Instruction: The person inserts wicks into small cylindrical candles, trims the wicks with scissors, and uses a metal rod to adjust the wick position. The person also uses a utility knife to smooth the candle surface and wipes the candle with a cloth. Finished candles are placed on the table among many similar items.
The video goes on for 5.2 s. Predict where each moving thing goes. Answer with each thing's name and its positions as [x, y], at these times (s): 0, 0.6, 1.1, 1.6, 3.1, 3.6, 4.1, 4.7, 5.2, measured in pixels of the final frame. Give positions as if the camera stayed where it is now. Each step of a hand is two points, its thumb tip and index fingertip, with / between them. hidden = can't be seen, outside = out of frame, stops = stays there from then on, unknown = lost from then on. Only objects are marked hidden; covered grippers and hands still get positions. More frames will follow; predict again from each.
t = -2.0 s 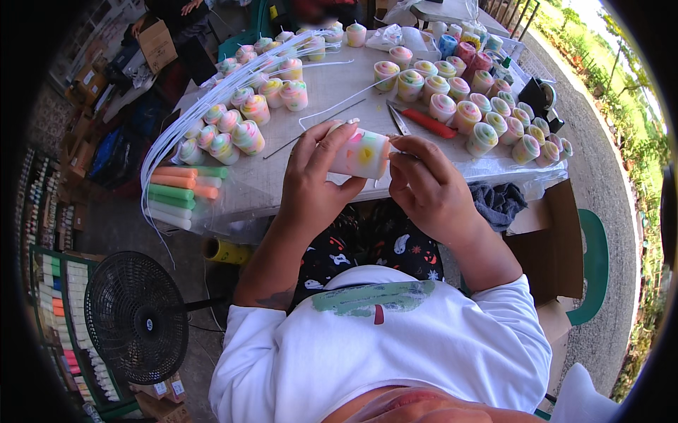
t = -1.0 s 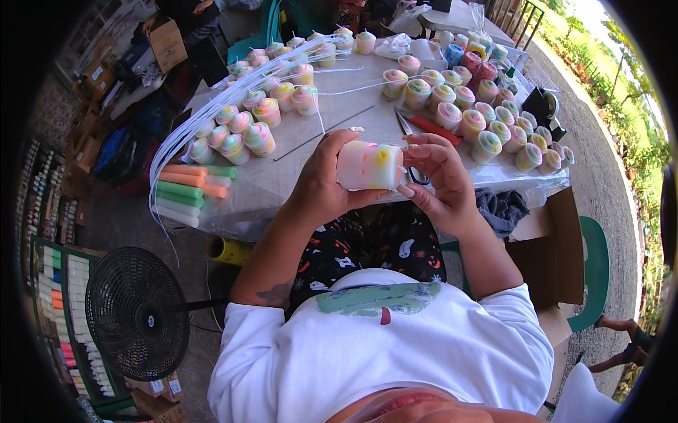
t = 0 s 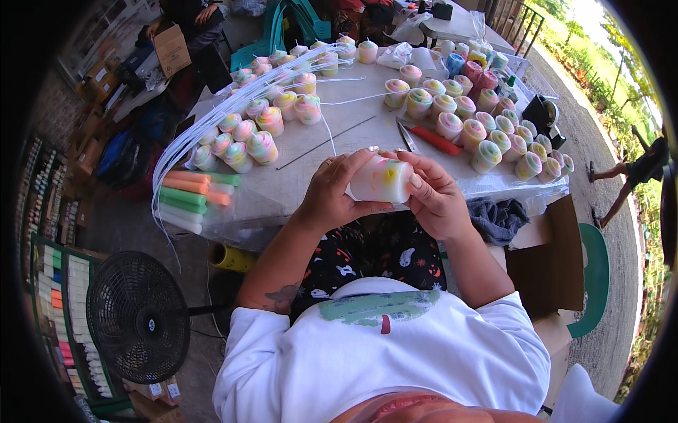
pastel swirl-top candle: [380, 180] [384, 190] [386, 190] [382, 179] [325, 168] [342, 152] [356, 158] [370, 153] [367, 151]
length of white wick: [331, 104] [329, 107] [328, 124] [333, 130] [327, 123] [330, 121] [333, 126] [336, 129] [340, 132]
dark-handled scissors: [408, 139] [408, 139] [408, 139] [408, 139] [408, 139] [421, 168] [475, 151] [471, 188] [438, 164]
left hand: [389, 211]/[372, 152] [391, 215]/[380, 165] [387, 207]/[385, 160] [382, 215]/[363, 152] [300, 154]/[321, 147] [308, 139]/[342, 139] [329, 139]/[355, 141] [336, 133]/[357, 136] [339, 133]/[360, 136]
right hand: [414, 178]/[397, 148] [414, 193]/[398, 167] [406, 201]/[398, 172] [392, 197]/[392, 163] [563, 257]/[597, 253] [424, 190]/[435, 175] [429, 179]/[437, 130] [416, 186]/[440, 147] [410, 182]/[436, 141]

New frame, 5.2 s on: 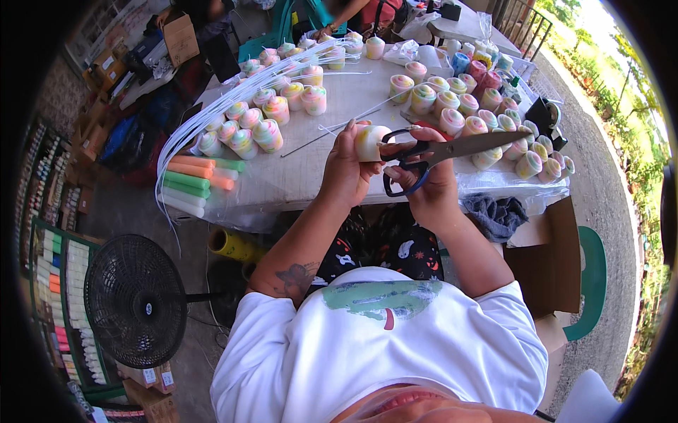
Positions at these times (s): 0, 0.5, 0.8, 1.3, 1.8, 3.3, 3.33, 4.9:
pastel swirl-top candle: [372, 143] [360, 148] [324, 195] [327, 232] [277, 159] [256, 157] stops
length of white wick: [346, 123] [356, 116] [345, 120] [366, 139] [332, 123] [330, 128] [330, 126] [599, 213]
dark-handled scissors: [440, 152] [474, 147] [408, 219] [384, 222] [432, 156] [436, 153] stops
thin metal rod: [331, 132] [331, 132] [331, 132] [331, 132] [331, 132] [333, 126] [333, 125] [328, 116]
left hand: [346, 124]/[366, 128] [338, 131]/[344, 122] [317, 194]/[328, 137] [314, 242]/[352, 162] [291, 168]/[273, 130] [305, 153]/[310, 143] [308, 154]/[313, 145] [418, 84]/[409, 56]
right hand: [412, 171]/[439, 133] [454, 186]/[450, 139] [426, 247]/[394, 227] [393, 243]/[372, 228] [438, 175]/[444, 152] [400, 154]/[397, 139] [393, 157]/[390, 141] [597, 216]/[587, 189]

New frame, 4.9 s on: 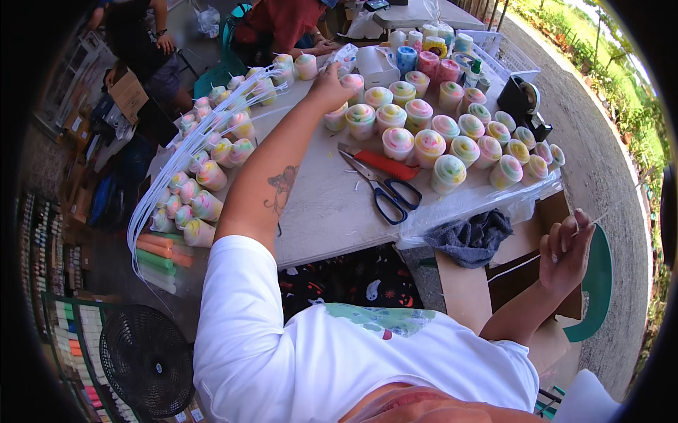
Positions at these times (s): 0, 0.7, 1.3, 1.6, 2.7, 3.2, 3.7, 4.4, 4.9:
pastel swirl-top candle: [351, 87] [318, 111] [251, 247] [251, 246] [268, 227] [188, 263] [224, 256] [244, 216] [228, 229]
length of white wick: [596, 220] [476, 226] [281, 298] [284, 290] [310, 257] [247, 305] [283, 323] stops
thin metal rod: [279, 228] [279, 228] [279, 228] [279, 228] [279, 228] [279, 228] [253, 202] [351, 178] [298, 256]
left hand: [359, 95]/[344, 64] [326, 128]/[318, 79] [265, 248]/[241, 225] [265, 247]/[244, 225] [253, 222]/[261, 204] [174, 273]/[166, 240] [209, 257]/[213, 234] [231, 209]/[236, 194] [247, 229]/[214, 209]
right hand: [592, 236]/[579, 200] [480, 228]/[479, 215] [345, 277]/[329, 275] [351, 274]/[331, 271] [361, 241]/[362, 234] [276, 295]/[277, 286] [284, 234]/[283, 207] [391, 225]/[383, 211] [405, 258]/[387, 251]

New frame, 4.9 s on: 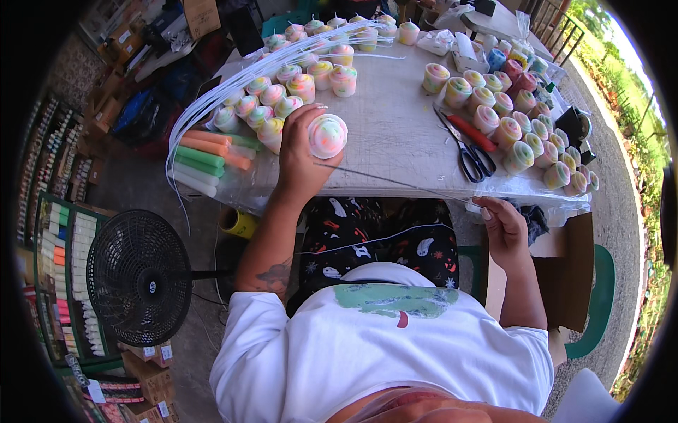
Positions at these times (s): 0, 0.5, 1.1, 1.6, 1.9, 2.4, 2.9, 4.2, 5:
pastel swirl-top candle: [326, 135] [324, 138] [401, 179] [408, 191] [375, 170] [317, 135] [302, 126] [369, 158] [347, 137]
length of white wick: [376, 240] [376, 240] [376, 240] [376, 240] [376, 240] [376, 240] [376, 240] [376, 240] [415, 228]
thin metal rod: [394, 182] [418, 170] [378, 166] [372, 181] [399, 174] [479, 152] [391, 172] [362, 158] [421, 103]
left hand: [337, 147]/[322, 108] [328, 145]/[325, 112] [385, 176]/[399, 150] [387, 181]/[396, 151] [370, 176]/[380, 144] [299, 117]/[311, 112] [265, 116]/[306, 109] [335, 139]/[337, 121] [391, 235]/[394, 216]
right hand: [485, 212]/[474, 199] [501, 212]/[490, 193] [460, 210]/[449, 198] [454, 199]/[450, 193] [468, 197]/[467, 189] [527, 181]/[515, 171] [473, 219]/[470, 211] [453, 210]/[446, 204] [457, 238]/[460, 234]

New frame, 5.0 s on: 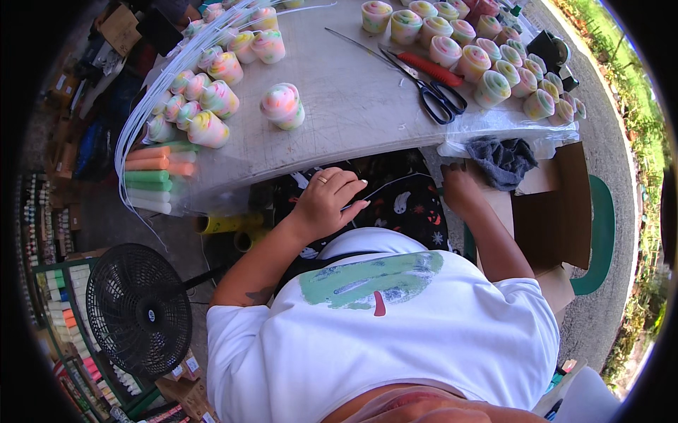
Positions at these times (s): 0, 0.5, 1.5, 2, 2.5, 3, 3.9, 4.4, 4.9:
pastel swirl-top candle: [283, 107] [283, 107] [283, 107] [283, 107] [280, 107] [289, 101] [376, 107] stops
length of white wick: [387, 184] [402, 165] [528, 160] [441, 191] [273, 246] [378, 190] stops
red utility knife: [428, 69] [428, 69] [428, 69] [428, 69] [428, 69] [420, 61] [435, 130] [434, 118] [435, 131]
left hand: [360, 200]/[358, 179] [345, 190]/[346, 183] [459, 279]/[494, 278] [491, 298]/[514, 286] [300, 129]/[258, 88] [314, 114]/[278, 90] [398, 124]/[364, 92] [399, 130]/[368, 95] [394, 127]/[360, 93]
right hand: [437, 185]/[439, 179] [452, 183]/[437, 172] unknown

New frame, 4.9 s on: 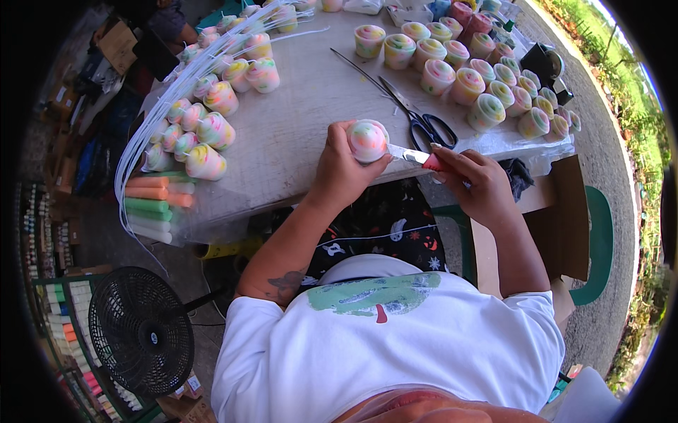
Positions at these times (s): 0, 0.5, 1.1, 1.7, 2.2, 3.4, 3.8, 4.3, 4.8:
pastel swirl-top candle: [368, 141] [367, 141] [366, 142] [363, 144] [357, 144] [353, 146] [344, 145] stops
red utility knife: [430, 161] [429, 156] [424, 144] [420, 136] [419, 131] [409, 118] [421, 136] [414, 155] [412, 147]
left hand: [389, 158]/[354, 125] [389, 158]/[354, 126] [387, 162]/[355, 127] [383, 166]/[357, 128] [372, 172]/[347, 117] [365, 177]/[342, 117] [365, 172]/[319, 98] [367, 161]/[316, 107] [365, 162]/[319, 108]
right hand: [444, 177]/[437, 149] [440, 170]/[435, 144] [438, 158]/[428, 133] [433, 148]/[421, 126] [428, 142]/[417, 119] [418, 128]/[408, 110] [433, 147]/[421, 125] [428, 168]/[415, 142] [427, 159]/[415, 136]

